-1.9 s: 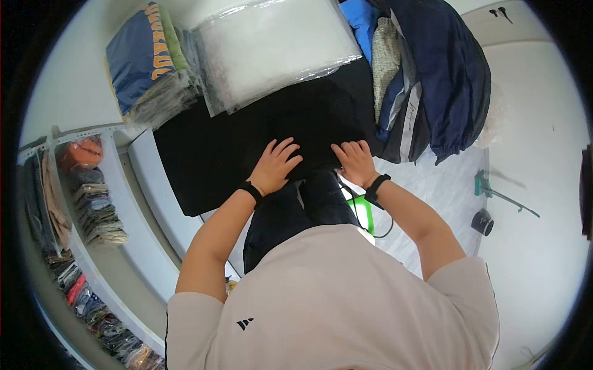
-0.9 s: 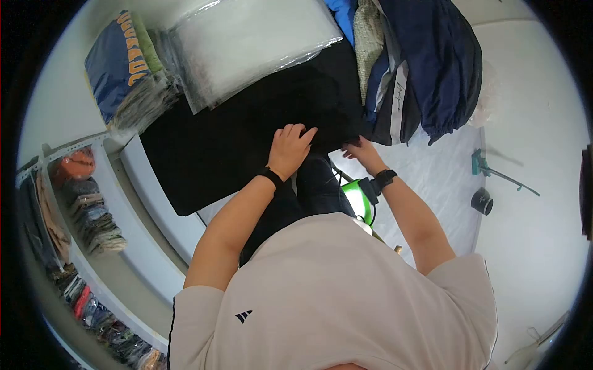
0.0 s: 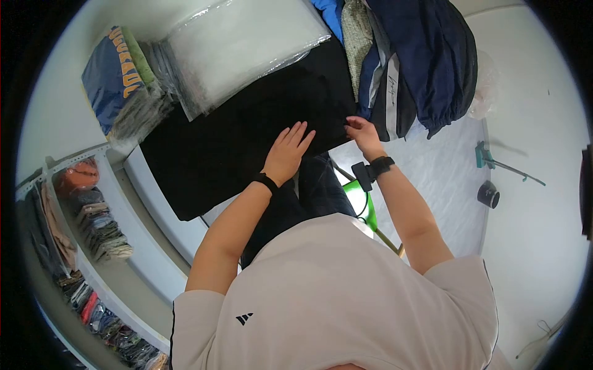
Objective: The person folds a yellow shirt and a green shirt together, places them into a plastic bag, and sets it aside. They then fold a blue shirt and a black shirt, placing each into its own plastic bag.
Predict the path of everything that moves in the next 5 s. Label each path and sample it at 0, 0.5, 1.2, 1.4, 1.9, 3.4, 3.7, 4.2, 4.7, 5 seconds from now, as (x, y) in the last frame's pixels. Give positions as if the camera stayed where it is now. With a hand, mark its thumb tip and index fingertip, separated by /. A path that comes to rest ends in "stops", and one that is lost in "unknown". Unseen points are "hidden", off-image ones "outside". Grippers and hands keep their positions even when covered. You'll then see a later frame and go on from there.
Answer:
black shirt: (301, 107) (299, 106) (293, 111) (293, 109) (291, 109) (292, 109) (348, 93) (372, 111) (399, 120) (402, 132)
clear plastic bag: hidden hidden hidden hidden hidden hidden (235, 40) (241, 38) (262, 90) (261, 99)
left hand: (299, 147)/(311, 130) (300, 155)/(310, 139) (284, 125)/(293, 106) (278, 121)/(289, 105) (269, 113)/(279, 106) (228, 102)/(221, 89) (218, 113)/(214, 98) (217, 107)/(215, 106) (303, 117)/(294, 116) (264, 136)/(255, 117)
right hand: (344, 129)/(344, 119) (310, 138)/(306, 124) (308, 152)/(290, 133) (304, 142)/(288, 122) (295, 111)/(277, 98) (318, 123)/(314, 105) (359, 108)/(355, 95) (377, 129)/(373, 114) (407, 135)/(405, 119) (410, 142)/(407, 127)

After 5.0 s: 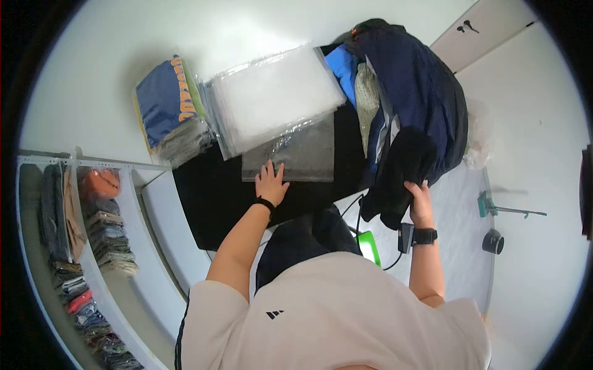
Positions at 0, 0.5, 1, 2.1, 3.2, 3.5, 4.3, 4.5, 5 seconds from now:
black shirt: (400, 176) (384, 175) (330, 185) (314, 177) (313, 159) (313, 159) (315, 147) stops
clear plastic bag: (289, 150) (292, 154) (291, 150) (279, 140) (307, 134) stops
left hand: (289, 182)/(282, 165) (290, 201)/(296, 186) (278, 181)/(282, 160) (289, 175)/(287, 157) (283, 184)/(273, 177) (279, 180)/(275, 184) (288, 183)/(285, 189) stops
right hand: (407, 183)/(405, 172) (384, 186)/(387, 175) (339, 210)/(344, 185) (309, 177)/(324, 161) (325, 167)/(349, 163) (326, 161)/(331, 161) (304, 180)/(302, 155) (308, 180)/(308, 161) (299, 175)/(286, 154)

